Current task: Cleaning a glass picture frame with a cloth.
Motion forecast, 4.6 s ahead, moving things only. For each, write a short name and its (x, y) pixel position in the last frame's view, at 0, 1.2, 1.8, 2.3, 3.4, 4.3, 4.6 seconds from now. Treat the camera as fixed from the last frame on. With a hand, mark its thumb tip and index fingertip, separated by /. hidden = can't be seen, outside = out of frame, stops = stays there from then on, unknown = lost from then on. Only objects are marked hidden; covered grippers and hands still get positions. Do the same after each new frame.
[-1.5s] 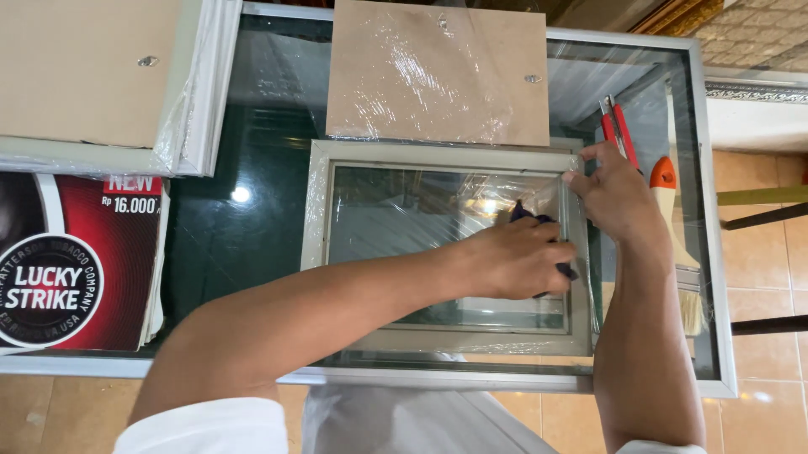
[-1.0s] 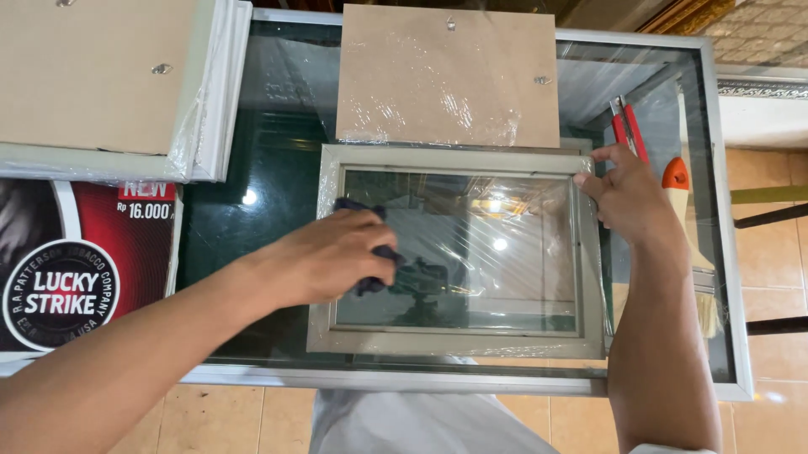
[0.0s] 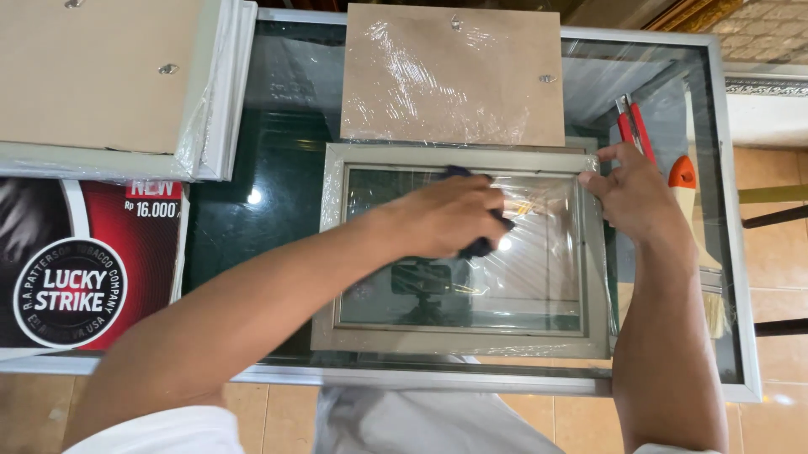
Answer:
dark navy cloth: (477, 217) (542, 265) (538, 278) (525, 271) (494, 267) (447, 302) (400, 170)
left hand: (457, 237)/(488, 244) (570, 258)/(571, 265) (565, 280)/(577, 279) (519, 287)/(538, 281) (492, 279)/(500, 272) (438, 316)/(455, 300) (399, 190)/(410, 164)

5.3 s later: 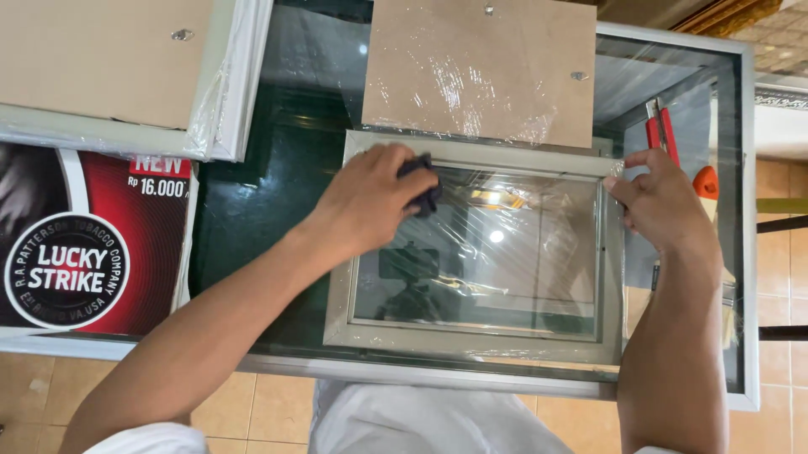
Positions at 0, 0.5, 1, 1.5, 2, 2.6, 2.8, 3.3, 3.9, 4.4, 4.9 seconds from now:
dark navy cloth: (418, 184) (396, 195) (407, 265) (467, 189) (433, 216) (578, 192) (573, 257) (402, 233) (410, 296) (443, 265) (476, 185)
white picture frame with glass: (480, 247) (473, 220) (474, 249) stops
brown backing board with metal hangers: (480, 68) (488, 63) (497, 63) stops
left hand: (412, 205)/(428, 183) (389, 215)/(406, 187) (403, 287)/(417, 257) (467, 211)/(476, 181) (432, 243)/(436, 219) (581, 198)/(593, 171) (565, 268)/(580, 261) (405, 251)/(408, 219) (397, 323)/(424, 290) (430, 286)/(452, 265) (473, 201)/(489, 172)
right hand: (612, 182)/(621, 168) (612, 181)/(627, 170) (610, 174)/(627, 152) (588, 173)/(607, 162) (586, 174)/(608, 162) (586, 172)/(605, 159) (585, 169)/(606, 158) (584, 168)/(609, 158) (586, 173)/(608, 162) (595, 173)/(619, 160) (589, 173)/(612, 162)

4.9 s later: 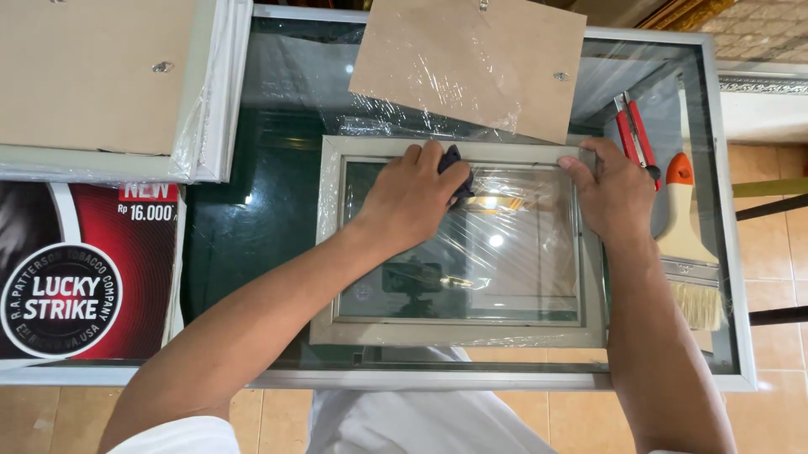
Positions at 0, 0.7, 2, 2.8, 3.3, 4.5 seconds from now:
dark navy cloth: (452, 178) (497, 193) (563, 164) (518, 305) (372, 297) (380, 225)
left hand: (450, 193)/(463, 165) (497, 206)/(499, 194) (547, 168)/(581, 152) (503, 313)/(523, 310) (363, 305)/(386, 300) (386, 248)/(379, 221)
right hand: (561, 162)/(582, 151) (560, 164)/(582, 153) (594, 143)/(585, 152) (572, 153)/(578, 154) stops

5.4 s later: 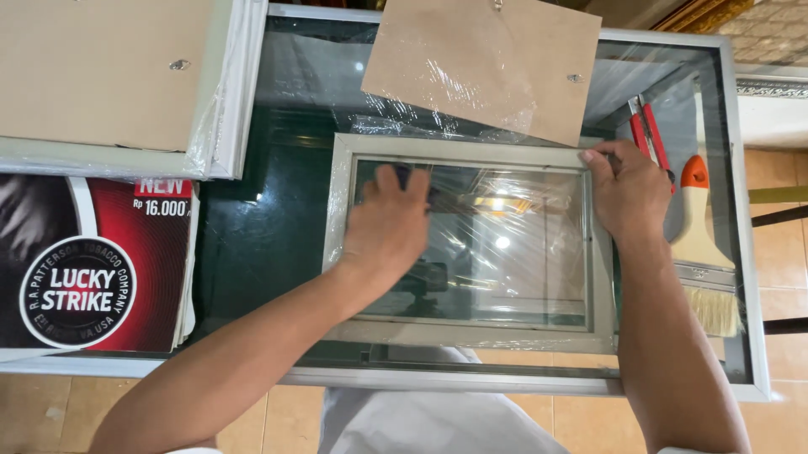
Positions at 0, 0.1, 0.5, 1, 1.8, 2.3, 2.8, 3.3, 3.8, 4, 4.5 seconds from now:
dark navy cloth: (401, 187) (378, 186) (490, 186) (554, 186) (499, 195) (560, 210) (473, 289) (506, 258) (549, 233) (441, 222) (524, 206)
left hand: (422, 212)/(414, 193) (384, 206)/(368, 189) (502, 180)/(495, 174) (568, 189)/(568, 175) (516, 190)/(509, 186) (576, 214)/(580, 211) (455, 301)/(484, 286) (502, 277)/(513, 260) (547, 251)/(561, 227) (442, 239)/(442, 216) (530, 221)/(527, 206)
right hand: (586, 158)/(593, 158) (586, 156)/(594, 155) (586, 159)/(592, 157) (588, 158)/(592, 158) (593, 158)/(599, 159) (590, 158)/(598, 158) (593, 160)/(598, 159) (602, 159)/(610, 159) (601, 158)/(606, 159) (601, 158)/(607, 160) (593, 162)/(598, 161)

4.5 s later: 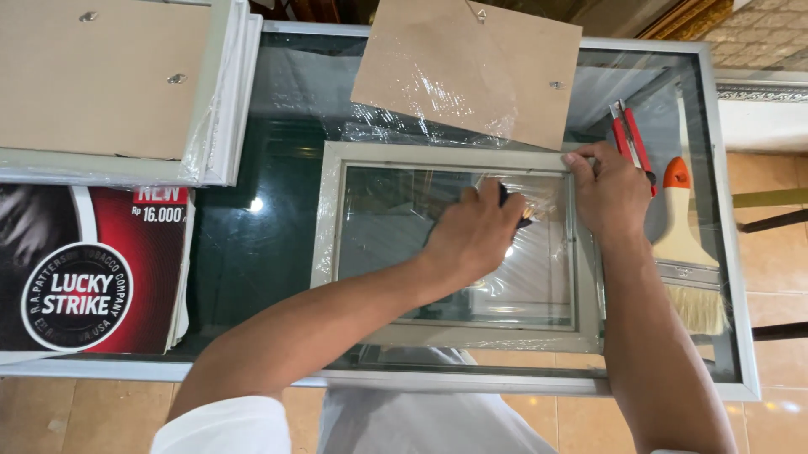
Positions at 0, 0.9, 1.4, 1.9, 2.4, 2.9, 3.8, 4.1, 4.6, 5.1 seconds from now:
dark navy cloth: (502, 208) (367, 177) (514, 205) (534, 251) (510, 261) (460, 283) (397, 316) (439, 299) (568, 185) (355, 178)
left hand: (509, 223)/(505, 208) (378, 192)/(372, 178) (544, 190)/(538, 185) (555, 248)/(560, 244) (515, 260)/(502, 218) (386, 230)/(380, 193) (408, 333)/(405, 279) (403, 303)/(447, 239) (348, 139)/(339, 143) (343, 139)/(336, 145)
right hand: (571, 162)/(577, 162) (576, 158)/(581, 161) (572, 162)/(578, 159) (570, 160)/(577, 156) (578, 165)/(602, 130) (478, 262)/(479, 223) (428, 380)/(415, 281) (458, 299)/(455, 265) (552, 189)/(588, 189) (343, 195)/(367, 173)

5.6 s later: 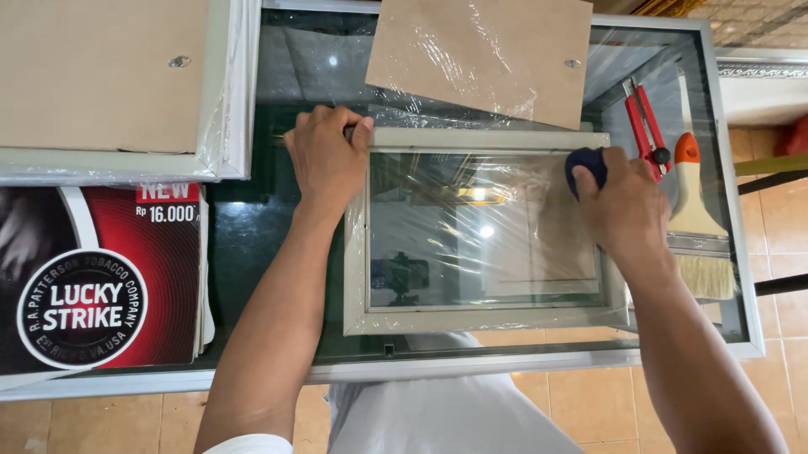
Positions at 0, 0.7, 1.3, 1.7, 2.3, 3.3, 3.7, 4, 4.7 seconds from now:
dark navy cloth: (586, 172) (385, 181) (548, 266) (485, 267) (419, 172) (382, 172) (420, 292) (597, 213) (591, 182)
left hand: (366, 125)/(360, 130) (362, 122)/(357, 132) (379, 126)/(363, 134) (380, 127)/(363, 134) (377, 128)/(364, 135) (369, 121)/(360, 137) (379, 129)/(360, 136) stops
right hand: (582, 174)/(607, 163) (389, 198)/(383, 171) (540, 284)/(549, 255) (483, 283)/(489, 258) (416, 185)/(424, 161) (389, 189)/(378, 161) (409, 310)/(407, 277) (586, 222)/(621, 199) (578, 186)/(607, 164)

